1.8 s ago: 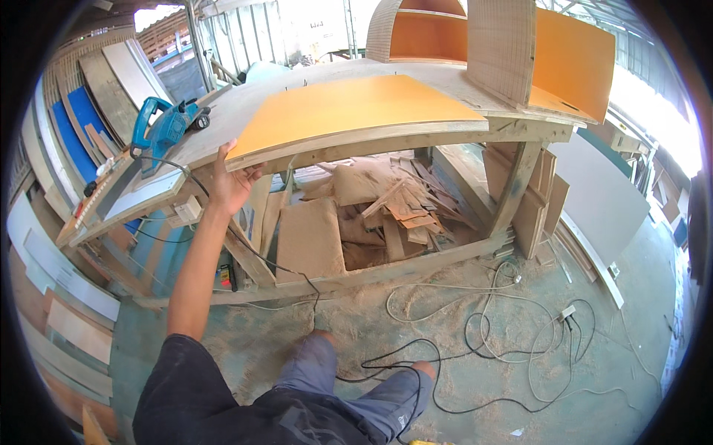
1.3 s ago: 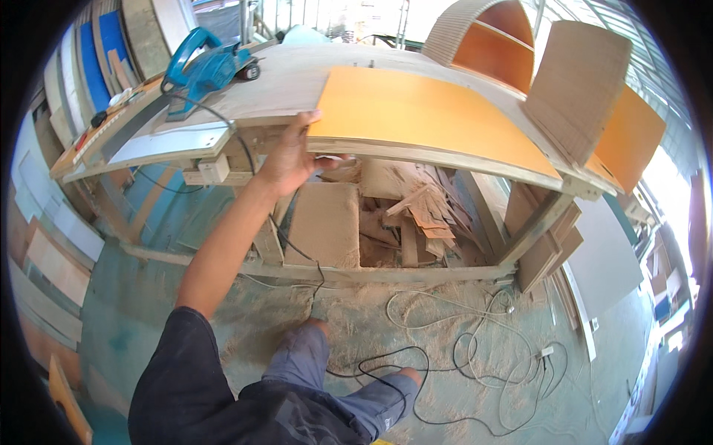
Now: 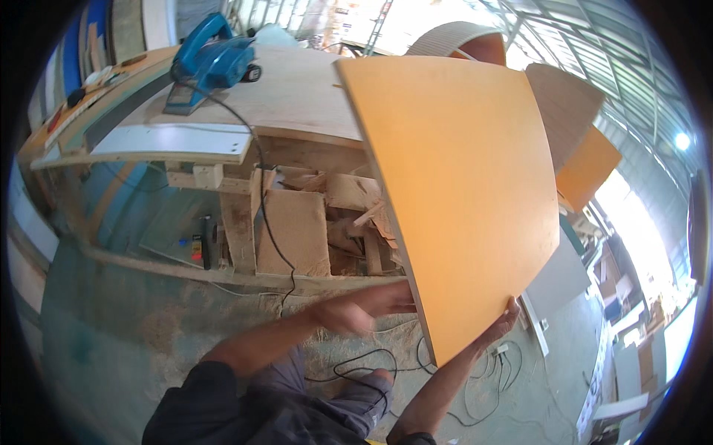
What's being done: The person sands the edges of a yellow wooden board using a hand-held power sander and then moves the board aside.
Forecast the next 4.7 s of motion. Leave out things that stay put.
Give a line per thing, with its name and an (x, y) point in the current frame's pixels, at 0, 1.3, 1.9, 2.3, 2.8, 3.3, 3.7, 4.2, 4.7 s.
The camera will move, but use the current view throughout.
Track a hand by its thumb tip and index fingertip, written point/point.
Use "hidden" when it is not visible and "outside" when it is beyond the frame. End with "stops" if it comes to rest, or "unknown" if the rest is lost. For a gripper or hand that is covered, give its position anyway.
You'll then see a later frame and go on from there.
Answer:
yellow wooden board: (468, 184) (477, 146) (392, 137) (380, 141) (396, 138) (404, 143) (408, 143) (418, 145) (418, 145)
left hand: (362, 284)/(433, 264) (539, 234)/(510, 200) (482, 185)/(444, 171) (468, 182)/(451, 174) (481, 179)/(475, 180) (490, 185)/(485, 186) (492, 182)/(484, 183) (447, 226)/(457, 205) (409, 196)/(444, 174)
right hand: (511, 300)/(506, 282) (542, 297)/(563, 258) (507, 212)/(506, 190) (494, 207)/(492, 185) (499, 205)/(494, 181) (503, 207)/(500, 185) (506, 213)/(513, 189) outside (375, 443)/(369, 444)

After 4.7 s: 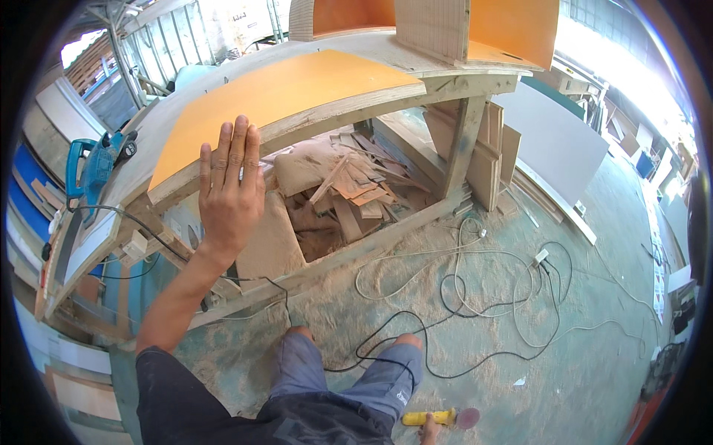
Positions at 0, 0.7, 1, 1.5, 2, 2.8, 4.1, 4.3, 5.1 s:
yellow hand-held power sander: (438, 418) (453, 354) (355, 314) (305, 325) (279, 339) (175, 278) (148, 259) (149, 254) (146, 251)
left hand: (254, 168)/(254, 125) (424, 350)/(415, 327) (389, 350)/(377, 323) (358, 364)/(361, 343) (320, 361)/(321, 343) (225, 111)/(214, 115) (221, 113)/(213, 114) (218, 116)/(210, 117) (216, 117)/(211, 115)
right hand: (432, 412)/(429, 413) (458, 350)/(463, 343) (413, 314)/(396, 289) (394, 300)/(356, 284) (335, 301)/(359, 259) (215, 275)/(217, 228) (174, 263)/(149, 212) (173, 261)/(151, 206) (168, 263)/(146, 209)

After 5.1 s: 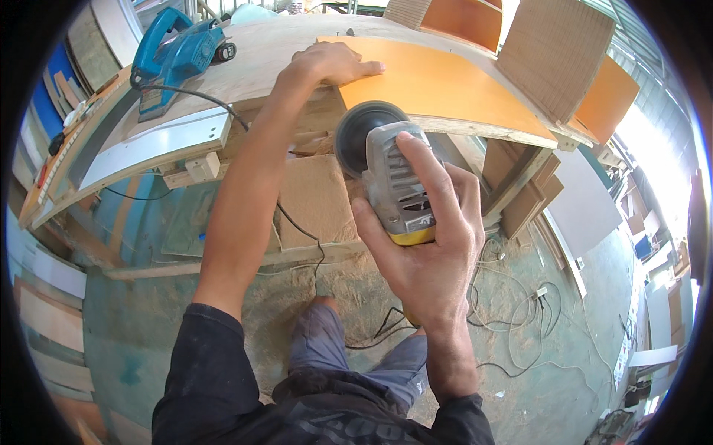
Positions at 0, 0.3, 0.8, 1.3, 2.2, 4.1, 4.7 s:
yellow wooden board: (432, 83) (432, 84) (434, 88) (442, 94) (446, 94) (430, 84) (430, 85)
yellow hand-held power sander: (398, 194) (442, 192) (492, 190) (529, 188) (562, 189) (403, 187) (471, 188)
left hand: (382, 70)/(356, 62) (378, 72)/(353, 63) (371, 71)/(347, 65) (362, 67)/(340, 61) (348, 68)/(325, 60) (361, 63)/(353, 62) (353, 61)/(347, 60)
right hand: (370, 211)/(402, 141) (419, 203)/(455, 142) (472, 194)/(506, 146) (511, 192)/(540, 154) (549, 188)/(571, 163) (378, 213)/(415, 142) (446, 202)/(483, 146)

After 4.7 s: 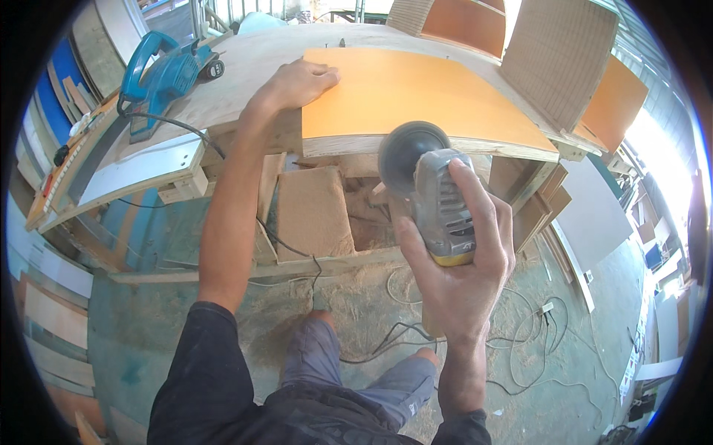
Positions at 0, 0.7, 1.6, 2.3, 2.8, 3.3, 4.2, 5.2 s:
yellow hand-held power sander: (441, 216) (513, 211) (562, 212) (562, 243) (381, 248) (353, 230) (458, 221) (533, 214)
left hand: (336, 76)/(333, 74) (325, 76)/(321, 75) (317, 76)/(308, 75) (316, 78)/(309, 79) (343, 79)/(339, 76) (346, 81)/(344, 76) (334, 77)/(328, 75) (320, 77)/(314, 74)
right hand: (415, 231)/(455, 167) (490, 220)/(527, 172) (549, 207)/(573, 178) (557, 230)/(584, 203) (356, 263)/(392, 203) (329, 248)/(353, 184) (432, 225)/(474, 173) (516, 216)/(547, 180)

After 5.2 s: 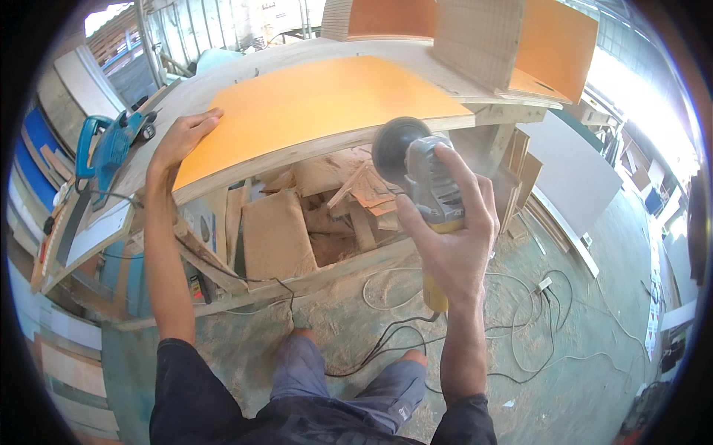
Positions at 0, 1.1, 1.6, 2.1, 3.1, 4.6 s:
yellow hand-held power sander: (431, 198) (517, 209) (255, 269) (210, 262) (262, 240) (487, 189)
left hand: (215, 120)/(218, 116) (214, 120)/(216, 118) (242, 110)/(243, 107) (238, 110)/(244, 108) (229, 113)/(235, 109) (210, 119)/(213, 117)
right hand: (408, 205)/(440, 151) (501, 198)/(528, 164) (250, 286)/(243, 227) (213, 274)/(195, 224) (255, 261)/(250, 204) (471, 186)/(498, 145)

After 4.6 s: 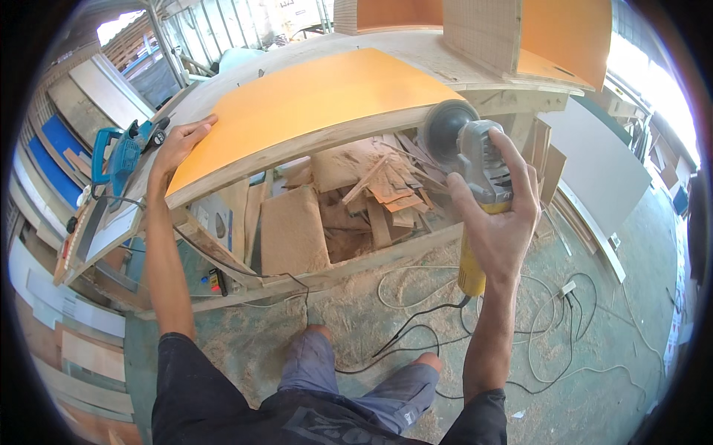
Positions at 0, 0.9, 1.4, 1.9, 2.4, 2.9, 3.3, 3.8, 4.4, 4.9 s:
yellow hand-held power sander: (479, 187) (299, 235) (200, 265) (205, 256) (195, 258) (236, 245) (287, 230) (362, 212) (456, 190) (483, 186)
left hand: (208, 125)/(214, 122) (212, 123)/(218, 124) (233, 112)/(240, 110) (234, 115)/(239, 112) (234, 115)/(239, 110) (227, 117)/(235, 110) (222, 118)/(230, 114) (214, 123)/(222, 118) (208, 125)/(214, 121) (206, 124)/(212, 121)
right hand: (460, 183)/(491, 133) (296, 267)/(300, 204) (205, 275)/(181, 236) (209, 271)/(189, 229) (204, 273)/(178, 231) (239, 259)/(218, 213) (279, 239)/(274, 186) (343, 219)/(362, 160) (435, 191)/(468, 138) (462, 184)/(498, 138)

